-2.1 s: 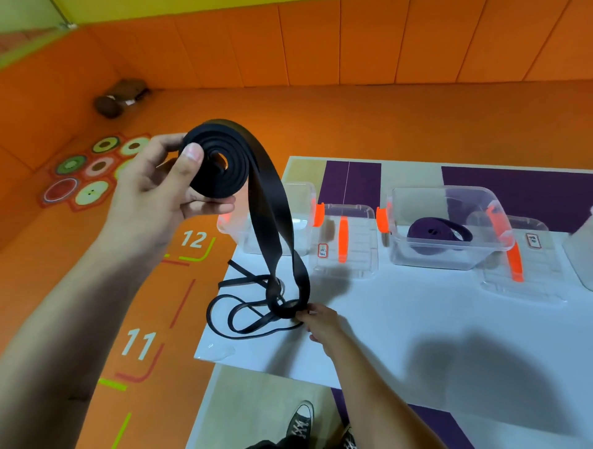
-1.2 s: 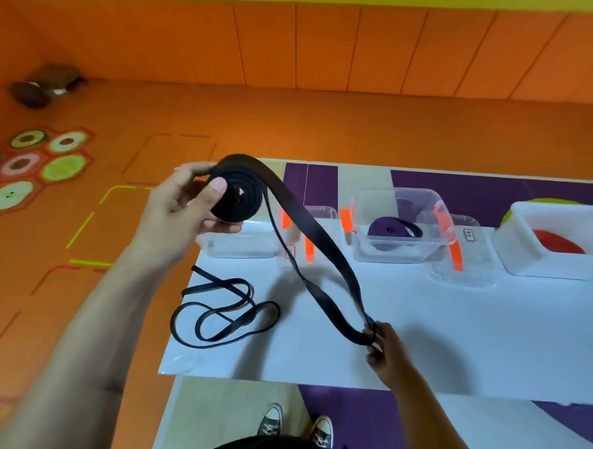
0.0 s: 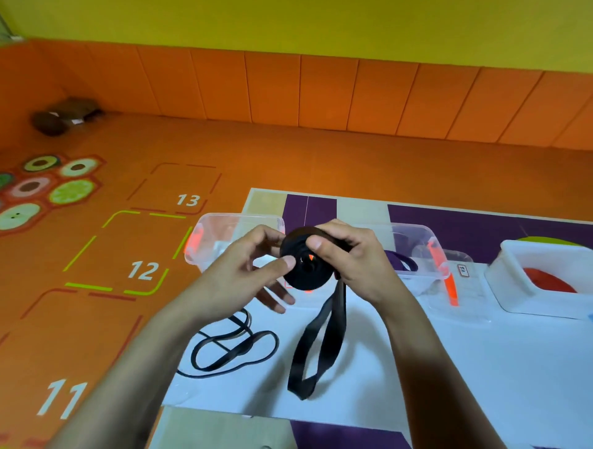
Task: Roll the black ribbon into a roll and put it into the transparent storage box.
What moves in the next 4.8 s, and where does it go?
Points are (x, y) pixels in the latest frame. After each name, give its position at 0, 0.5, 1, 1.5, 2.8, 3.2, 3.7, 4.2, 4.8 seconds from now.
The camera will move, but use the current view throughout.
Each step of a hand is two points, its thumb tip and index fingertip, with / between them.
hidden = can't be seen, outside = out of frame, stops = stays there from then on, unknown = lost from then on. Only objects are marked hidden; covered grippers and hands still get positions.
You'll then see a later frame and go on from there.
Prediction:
wide black ribbon: (309, 262) (311, 241) (302, 243) (306, 253) (299, 251) (287, 279) (262, 228) (247, 237) (265, 239)
left hand: (290, 257)/(288, 249) (293, 242)/(289, 234) (291, 244)/(294, 228) (301, 246)/(289, 237) (277, 244)/(282, 238) (289, 251)/(286, 253) (246, 209)/(248, 212) (227, 219)/(232, 223) (243, 232)/(249, 241)
right hand: (306, 239)/(300, 239) (329, 239)/(316, 228) (310, 246)/(309, 232) (324, 259)/(315, 243) (319, 256)/(313, 248) (308, 267)/(298, 257) (328, 287)/(322, 280) (351, 291)/(343, 292) (315, 301)/(304, 289)

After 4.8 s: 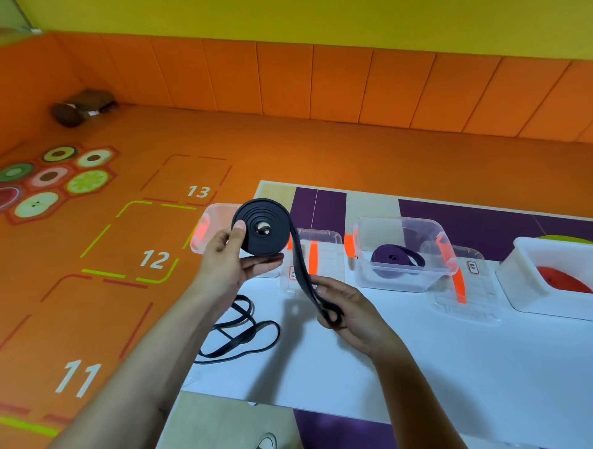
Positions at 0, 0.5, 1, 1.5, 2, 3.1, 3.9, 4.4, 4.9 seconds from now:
wide black ribbon: (265, 229) (288, 260) (272, 274) (245, 244) (248, 227) (247, 244) stops
narrow black ribbon: (239, 333) (239, 333) (239, 333) (239, 333) (239, 333) (239, 333) (192, 318) (156, 336) hidden
left hand: (243, 221)/(249, 230) (268, 247)/(269, 256) (278, 281)/(256, 272) (236, 250)/(234, 254) (237, 235)/(233, 237) (216, 269)/(223, 263) (216, 391)/(222, 370) (260, 343)/(258, 323) (237, 252)/(230, 263)
right hand: (314, 291)/(303, 279) (294, 296)/(291, 299) (298, 292)/(294, 294) (258, 237)/(264, 250) (254, 227)/(263, 228) (257, 260)/(258, 252) (271, 346)/(270, 345) (240, 295)/(257, 288) (225, 313)/(225, 284)

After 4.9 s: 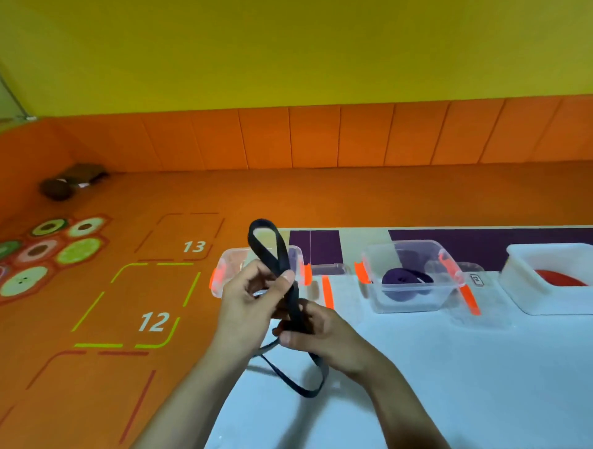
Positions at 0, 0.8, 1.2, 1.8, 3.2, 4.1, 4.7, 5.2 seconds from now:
narrow black ribbon: (289, 292) (318, 293) (357, 276) (330, 328) (292, 297) (306, 297) (300, 289) (298, 302)
left hand: (287, 275)/(282, 286) (278, 293)/(274, 290) (312, 283)/(306, 283) (298, 294)/(304, 290) (275, 282)/(280, 269) (285, 290)/(287, 275) (305, 291)/(304, 284) (301, 307)/(307, 299)
right hand: (280, 335)/(273, 310) (370, 272)/(377, 274) (439, 233)/(446, 237) (371, 346)/(370, 316) (289, 306)/(279, 305) (305, 300)/(292, 291) (293, 305)/(299, 276) (297, 318)/(289, 275)

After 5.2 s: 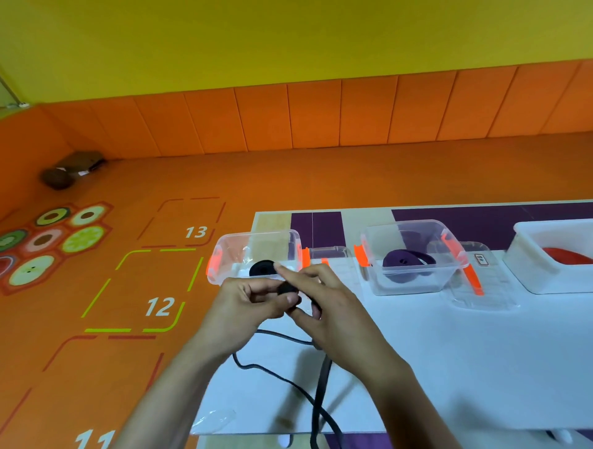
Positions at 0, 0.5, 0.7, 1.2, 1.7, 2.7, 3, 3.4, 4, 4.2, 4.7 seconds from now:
narrow black ribbon: (288, 292) (293, 290) (288, 298) (303, 286) (297, 285) (303, 288) (299, 287) (295, 283) (297, 273) (297, 281) (295, 283)
left hand: (291, 297)/(298, 289) (293, 289)/(295, 284) (290, 296)/(295, 291) (295, 289)/(300, 286) (287, 290)/(290, 280) (294, 297)/(295, 285) (289, 287)/(296, 275) (282, 291)/(290, 281) (277, 277)/(282, 269) (282, 289)/(287, 283) (282, 283)/(285, 274)
right hand: (288, 308)/(278, 264) (293, 302)/(286, 261) (288, 309)/(280, 265) (297, 301)/(298, 252) (305, 295)/(301, 279) (309, 290)/(301, 281) (302, 290)/(300, 284) (307, 287)/(300, 283) (311, 279)/(308, 286) (311, 281)/(303, 285) (311, 292)/(306, 290)

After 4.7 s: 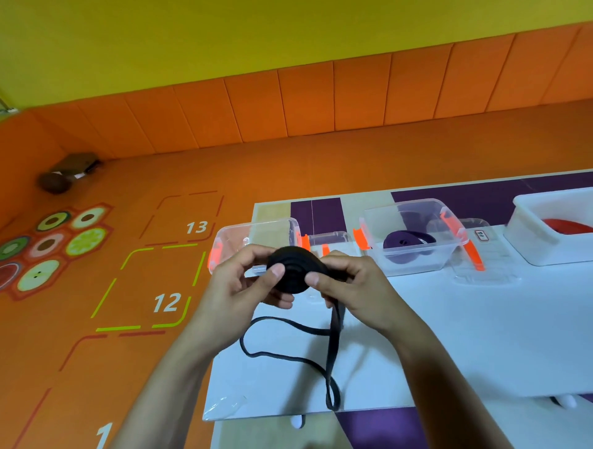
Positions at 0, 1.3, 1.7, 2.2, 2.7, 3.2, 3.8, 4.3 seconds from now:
narrow black ribbon: (293, 268) (294, 291) (287, 285) (274, 261) (288, 282) (279, 251) (283, 275) (287, 262)
left hand: (279, 269)/(282, 260) (287, 283)/(285, 279) (282, 277)/(285, 271) (263, 257)/(263, 251) (279, 272)/(276, 267) (258, 251)/(266, 249) (272, 272)/(274, 265) (267, 264)/(266, 260)
right hand: (309, 276)/(304, 275) (309, 286)/(297, 275) (309, 282)/(295, 270) (302, 280)/(294, 272) (309, 274)/(296, 265) (303, 262)/(296, 250) (302, 272)/(294, 261) (312, 265)/(306, 248)

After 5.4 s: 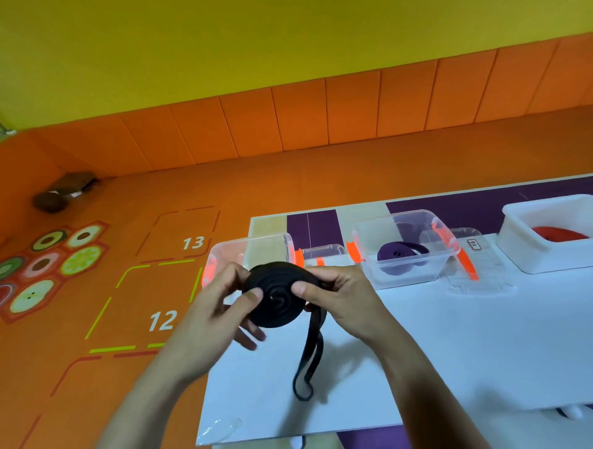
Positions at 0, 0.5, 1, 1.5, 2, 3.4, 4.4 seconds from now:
narrow black ribbon: (276, 294) (269, 274) (252, 283) (196, 261) (178, 275) (266, 295) (276, 292)
left hand: (262, 285)/(256, 292) (246, 273)/(253, 265) (243, 268)/(248, 262) (183, 251)/(182, 249) (167, 262)/(165, 260) (254, 286)/(257, 277) (265, 289)/(267, 284)
right hand: (296, 286)/(287, 278) (300, 282)/(292, 283) (300, 289)/(293, 292) (349, 325)/(342, 323) (362, 328)/(365, 336) (287, 280)/(274, 275) (302, 289)/(303, 303)

